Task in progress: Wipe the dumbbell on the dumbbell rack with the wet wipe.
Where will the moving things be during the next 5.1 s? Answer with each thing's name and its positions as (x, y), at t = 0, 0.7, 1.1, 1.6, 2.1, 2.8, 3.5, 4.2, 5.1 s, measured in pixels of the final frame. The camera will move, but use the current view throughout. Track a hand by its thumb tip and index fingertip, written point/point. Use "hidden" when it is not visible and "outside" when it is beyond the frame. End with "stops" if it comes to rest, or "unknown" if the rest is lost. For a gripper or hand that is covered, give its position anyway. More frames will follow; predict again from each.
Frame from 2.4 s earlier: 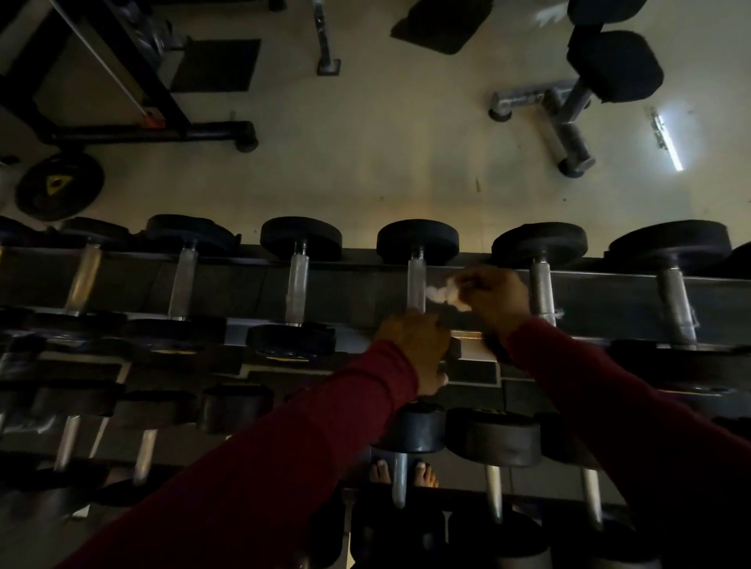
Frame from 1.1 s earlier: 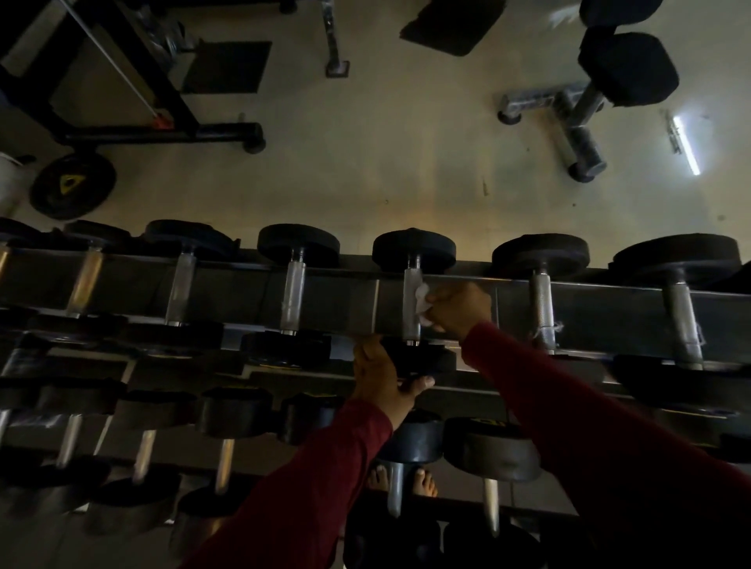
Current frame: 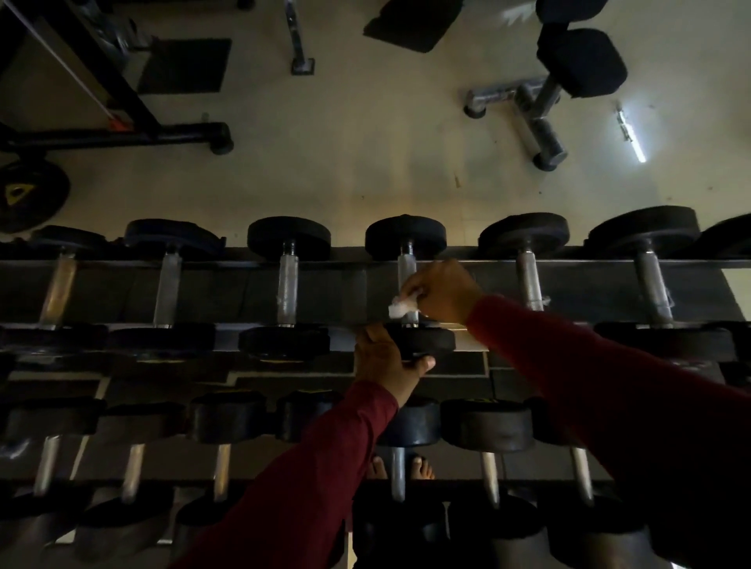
white wet wipe: (402, 306) (564, 307) (536, 307) (521, 307) (520, 306) (509, 312) (531, 303) (540, 255) (524, 264)
left hand: (432, 361)/(379, 322) (553, 349)/(549, 323) (541, 343)/(537, 322) (542, 346)/(538, 322) (544, 346)/(540, 324) (552, 346)/(528, 340) (541, 344)/(517, 327) (542, 345)/(515, 328) (548, 345)/(519, 330)
right hand: (421, 295)/(405, 291) (567, 304)/(576, 301) (545, 299)/(542, 299) (537, 306)/(534, 308) (542, 308)/(536, 302) (508, 312)/(522, 299) (536, 303)/(536, 301) (541, 252)/(546, 256) (512, 270)/(506, 262)

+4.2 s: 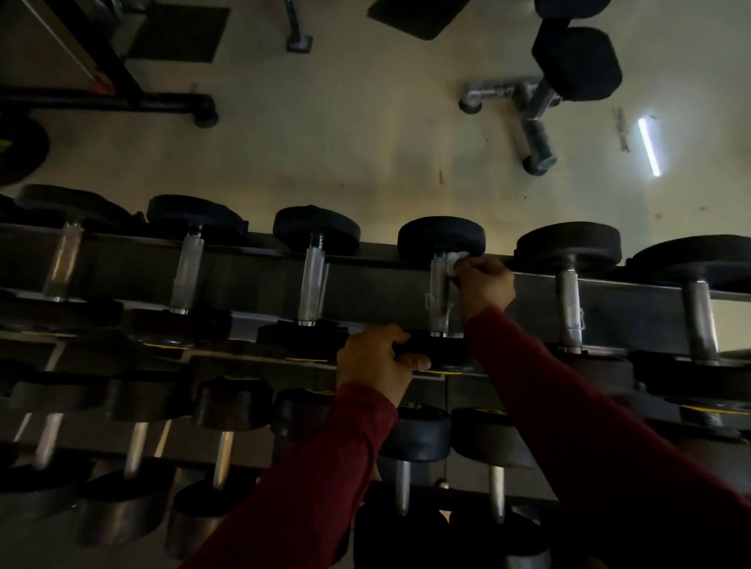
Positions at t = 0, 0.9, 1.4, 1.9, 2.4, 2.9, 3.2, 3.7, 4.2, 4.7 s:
white wet wipe: (454, 263) (436, 271) (426, 275) (442, 312) (440, 296) (430, 321) (463, 281) (502, 289) (461, 271) (449, 306)
left hand: (429, 358)/(409, 337) (434, 359)/(410, 340) (433, 358)/(411, 340) (432, 357)/(412, 337) (430, 357)/(410, 338) (431, 359)/(409, 338) (453, 375)/(452, 339) (457, 375)/(464, 345) (457, 380)/(466, 335) (460, 379)/(424, 324)
right hand: (456, 260)/(460, 264) (425, 276)/(421, 267) (441, 272)/(433, 262) (454, 307)/(465, 305) (446, 299)/(437, 292) (414, 312)/(418, 311) (478, 277)/(470, 263) (510, 293)/(501, 278) (465, 272)/(468, 265) (456, 314)/(455, 309)

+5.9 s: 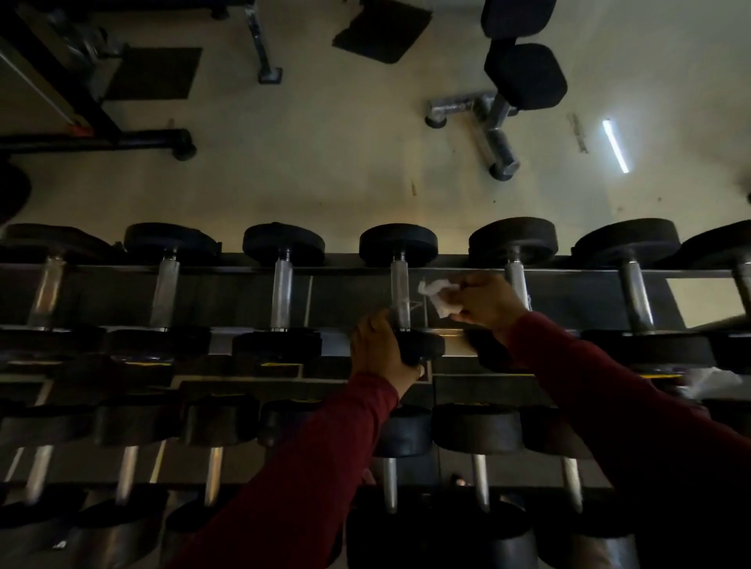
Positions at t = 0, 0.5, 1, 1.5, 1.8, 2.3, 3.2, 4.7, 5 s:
white wet wipe: (440, 296) (551, 303) (524, 313) (527, 312) (507, 311) (504, 311) (513, 261) (507, 264) (496, 274)
left hand: (422, 371)/(387, 314) (555, 357)/(522, 333) (553, 356)/(521, 331) (549, 358)/(524, 336) (550, 359)/(517, 344) (554, 358)/(515, 347) (550, 357)/(511, 351) (550, 357)/(515, 347) (550, 356)/(515, 347)
right hand: (444, 293)/(441, 286) (555, 312)/(556, 315) (535, 324)/(532, 321) (533, 323)/(533, 321) (511, 311)/(517, 310) (510, 321)/(517, 312) (528, 263)/(516, 268) (521, 259)/(522, 265) (508, 266)/(506, 271)

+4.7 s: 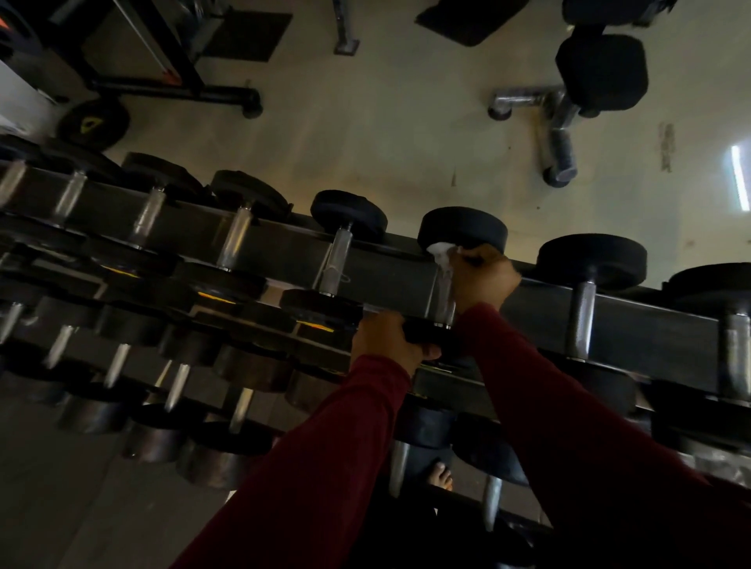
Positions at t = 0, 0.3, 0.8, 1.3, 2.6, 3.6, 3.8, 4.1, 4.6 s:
white wet wipe: (441, 253) (430, 261) (461, 256) (460, 292) (459, 285) (523, 283) (510, 286) (466, 276) (449, 310)
left hand: (442, 351)/(417, 335) (442, 350)/(417, 334) (441, 350)/(417, 336) (444, 348)/(415, 338) (446, 355)/(433, 330) (452, 376)/(473, 338) (478, 375)/(474, 333) (411, 283)/(405, 296) (399, 293)/(397, 299)
right hand: (458, 251)/(456, 258) (443, 256)/(440, 260) (471, 264)/(468, 269) (460, 290)/(467, 303) (469, 281)/(459, 279) (532, 288)/(523, 272) (522, 288)/(515, 276) (480, 272)/(479, 267) (456, 310)/(457, 306)

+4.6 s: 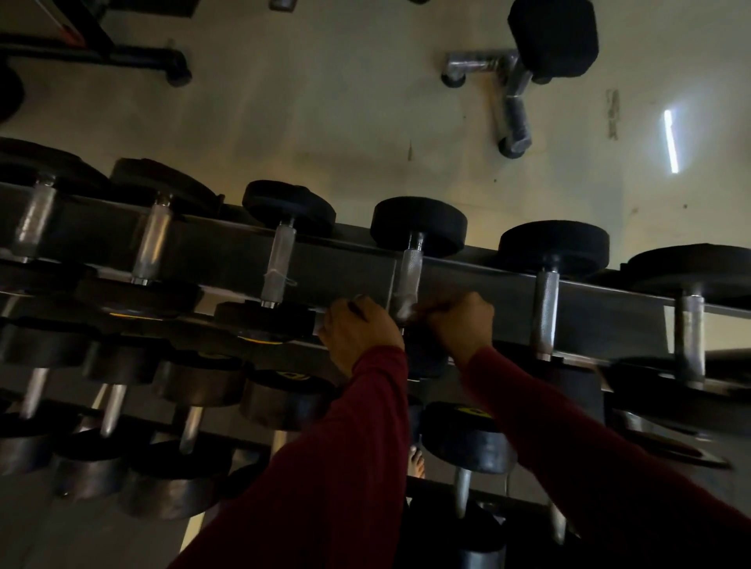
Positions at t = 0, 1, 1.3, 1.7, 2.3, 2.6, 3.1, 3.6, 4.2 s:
white wet wipe: (410, 312) (399, 302) (428, 309) (479, 321) (542, 344) hidden hidden hidden (528, 346)
left hand: (353, 299)/(352, 303) (350, 299)/(354, 300) (354, 299)/(358, 301) (391, 298)/(392, 303) (480, 334)/(469, 337) stops
right hand: (417, 312)/(418, 306) (404, 292)/(399, 296) (416, 317)/(395, 315) (499, 315)/(489, 309) (554, 342)/(560, 340) (553, 345)/(549, 337) (554, 330)/(553, 333) (532, 326)/(535, 325) (545, 345)/(544, 338)

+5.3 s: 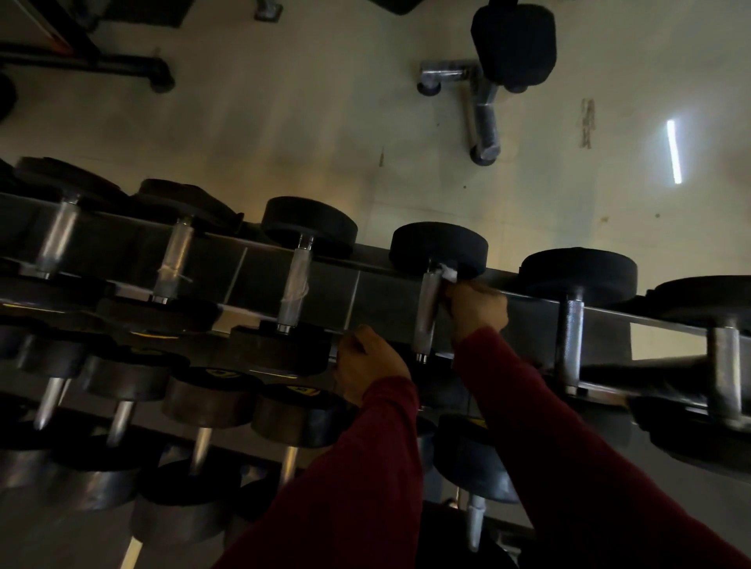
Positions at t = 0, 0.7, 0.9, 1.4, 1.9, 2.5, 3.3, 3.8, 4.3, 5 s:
white wet wipe: (447, 273) (425, 281) (417, 271) (428, 280) (426, 344) (413, 322) (523, 333) (540, 333) (503, 341) (437, 303)
left hand: (355, 328)/(369, 333) (359, 328)/(370, 331) (358, 327)/(367, 331) (359, 327)/(368, 332) (361, 328)/(372, 333) (361, 327)/(373, 332) (448, 400)/(447, 368) (450, 400)/(454, 360) (475, 377)/(449, 362) (372, 318)/(377, 327)
right hand: (447, 287)/(445, 288) (433, 290)/(432, 284) (415, 299)/(412, 281) (448, 276)/(447, 287) (438, 334)/(446, 339) (418, 312)/(419, 322) (536, 342)/(525, 325) (544, 347)/(537, 326) (518, 344)/(512, 327) (436, 301)/(442, 298)

